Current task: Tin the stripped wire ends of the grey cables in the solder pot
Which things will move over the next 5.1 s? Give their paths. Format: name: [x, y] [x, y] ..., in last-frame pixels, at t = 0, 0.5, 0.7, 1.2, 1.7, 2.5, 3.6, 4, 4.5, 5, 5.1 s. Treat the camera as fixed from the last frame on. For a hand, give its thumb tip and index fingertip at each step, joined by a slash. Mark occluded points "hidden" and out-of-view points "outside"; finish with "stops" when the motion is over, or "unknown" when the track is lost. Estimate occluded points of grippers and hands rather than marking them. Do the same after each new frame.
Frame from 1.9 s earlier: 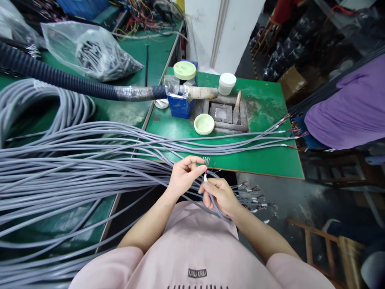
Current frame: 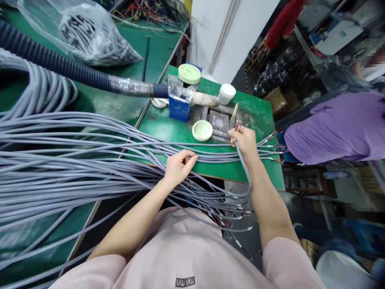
grey cable with stripped wire ends: [245, 169] [238, 161] [234, 159] [234, 158] [247, 152] [249, 153] [204, 212] [205, 210] [208, 209] stops
left hand: [196, 156]/[195, 158] [197, 158]/[197, 159] [197, 158]/[197, 159] [196, 159]/[197, 160] [196, 159]/[197, 161] [197, 158]/[197, 161] [208, 183]/[204, 185] [209, 181]/[204, 182] [210, 177]/[206, 179] stops
right hand: [228, 130]/[232, 133] [209, 127]/[210, 129] [205, 129]/[205, 131] [205, 128]/[206, 131] [225, 117]/[227, 122] [225, 119]/[227, 122] [198, 190]/[205, 157] [199, 191]/[208, 158] [204, 189]/[215, 159] stops

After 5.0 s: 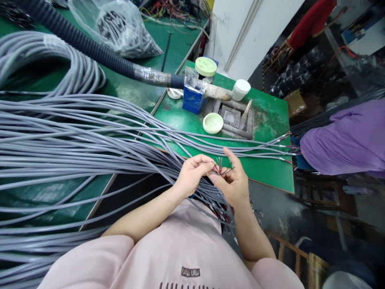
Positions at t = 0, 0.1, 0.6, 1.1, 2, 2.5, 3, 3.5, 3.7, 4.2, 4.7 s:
grey cable with stripped wire ends: [212, 193] [212, 193] [213, 193] [220, 193] hidden hidden hidden hidden hidden hidden hidden
grey cable with stripped wire ends: hidden hidden hidden hidden hidden [197, 136] [221, 174] [220, 188] [216, 191] [223, 186] [222, 184]
left hand: [216, 164]/[212, 166] [215, 164]/[212, 165] [216, 164]/[212, 166] [226, 169]/[222, 170] [213, 153]/[211, 153] [193, 134]/[191, 131] [200, 174]/[197, 173] [225, 175]/[223, 172] [223, 178]/[220, 180] [219, 172]/[213, 171] [213, 164]/[212, 162]
right hand: [211, 175]/[222, 150] [211, 175]/[222, 150] [214, 172]/[223, 149] [225, 179]/[224, 183] [229, 195]/[223, 195] [212, 193]/[208, 191] [271, 160]/[256, 153] [216, 197]/[209, 191] [210, 204]/[205, 203] [217, 189]/[209, 198] [216, 187]/[209, 198]

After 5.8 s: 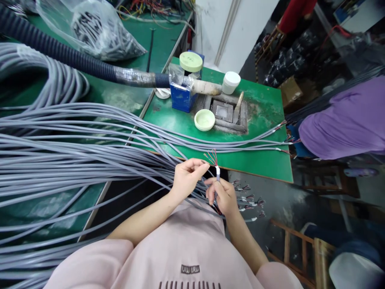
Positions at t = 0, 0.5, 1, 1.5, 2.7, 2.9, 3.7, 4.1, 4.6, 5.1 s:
grey cable with stripped wire ends: [218, 179] [219, 187] [220, 181] [228, 166] [229, 152] [229, 151] [237, 146] stops
left hand: [211, 164]/[206, 170] [218, 170]/[211, 176] [219, 166]/[213, 170] [205, 145]/[201, 148] [173, 133]/[175, 134] stops
right hand: [214, 181]/[206, 183] [219, 172]/[215, 168] [222, 168]/[219, 167] [220, 129]/[223, 139] [207, 117]/[210, 123] [206, 118]/[210, 123] [232, 104]/[234, 111] [230, 107]/[231, 112] stops

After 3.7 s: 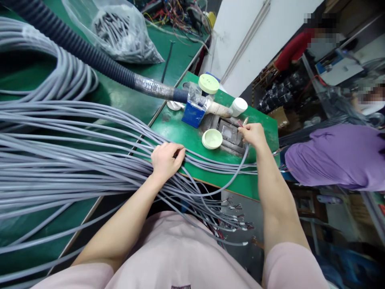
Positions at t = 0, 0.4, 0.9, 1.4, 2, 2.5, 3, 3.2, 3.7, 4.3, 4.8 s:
grey cable with stripped wire ends: [239, 169] [236, 167] [237, 166] [237, 166] [226, 200] [218, 206] [220, 212] [216, 215] [219, 233] [216, 223] [216, 224]
left hand: [184, 149]/[183, 150] [184, 148]/[183, 150] [184, 149]/[184, 150] [184, 148]/[183, 150] [205, 175]/[204, 169] [218, 191]/[221, 190] [223, 196]/[222, 204] [226, 203]/[225, 207] [227, 222]/[226, 228] [228, 212]/[222, 211] [230, 214]/[221, 211]
right hand: [239, 128]/[240, 135] [236, 130]/[236, 134] [235, 130]/[235, 134] [234, 131]/[234, 134] [223, 173]/[220, 179] [222, 189]/[216, 179] [224, 195]/[222, 180] [231, 194]/[225, 189] [232, 204]/[227, 202] [225, 194]/[224, 196] [252, 180]/[246, 185]

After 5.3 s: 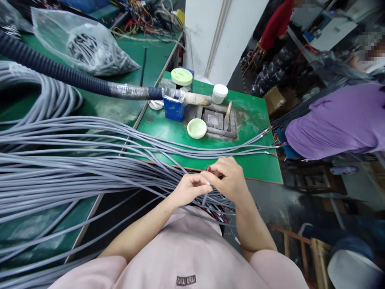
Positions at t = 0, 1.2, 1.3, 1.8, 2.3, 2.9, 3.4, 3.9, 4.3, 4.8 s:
grey cable with stripped wire ends: [205, 199] [256, 167] [279, 166] [248, 163] [236, 163] [234, 162] [233, 166] [242, 158] [237, 144] [231, 142]
left hand: [213, 189]/[207, 190] [212, 237]/[224, 230] [215, 261]/[233, 260] [196, 165]/[201, 158] stops
right hand: [204, 171]/[212, 179] [256, 136]/[261, 122] [293, 117]/[291, 106] [219, 110]/[214, 112] [198, 118]/[198, 119] [197, 118]/[197, 121] [197, 118]/[197, 119] [215, 106]/[213, 107] [228, 102]/[226, 105] [221, 103]/[221, 106]

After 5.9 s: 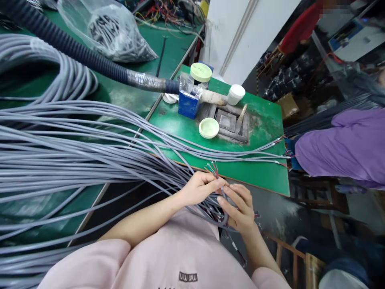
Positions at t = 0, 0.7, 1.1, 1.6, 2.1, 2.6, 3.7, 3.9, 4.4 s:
grey cable with stripped wire ends: [226, 210] [220, 211] [218, 210] [217, 210] hidden hidden hidden hidden hidden
grey cable with stripped wire ends: hidden hidden hidden hidden hidden [232, 167] [222, 195] [219, 198] [215, 199]
left hand: [227, 182]/[222, 195] [223, 185]/[221, 198] [222, 183]/[220, 197] [220, 179]/[220, 194] [211, 166]/[214, 160] [220, 169]/[219, 169] [224, 194]/[225, 193] [219, 181]/[217, 181] [213, 174]/[209, 177]
right hand: [224, 205]/[214, 204] [223, 206]/[213, 204] [221, 205]/[211, 204] [220, 206]/[210, 203] [257, 217]/[253, 210] [253, 165]/[243, 161] [218, 198]/[216, 209] [215, 200]/[209, 205] [211, 201]/[207, 207]

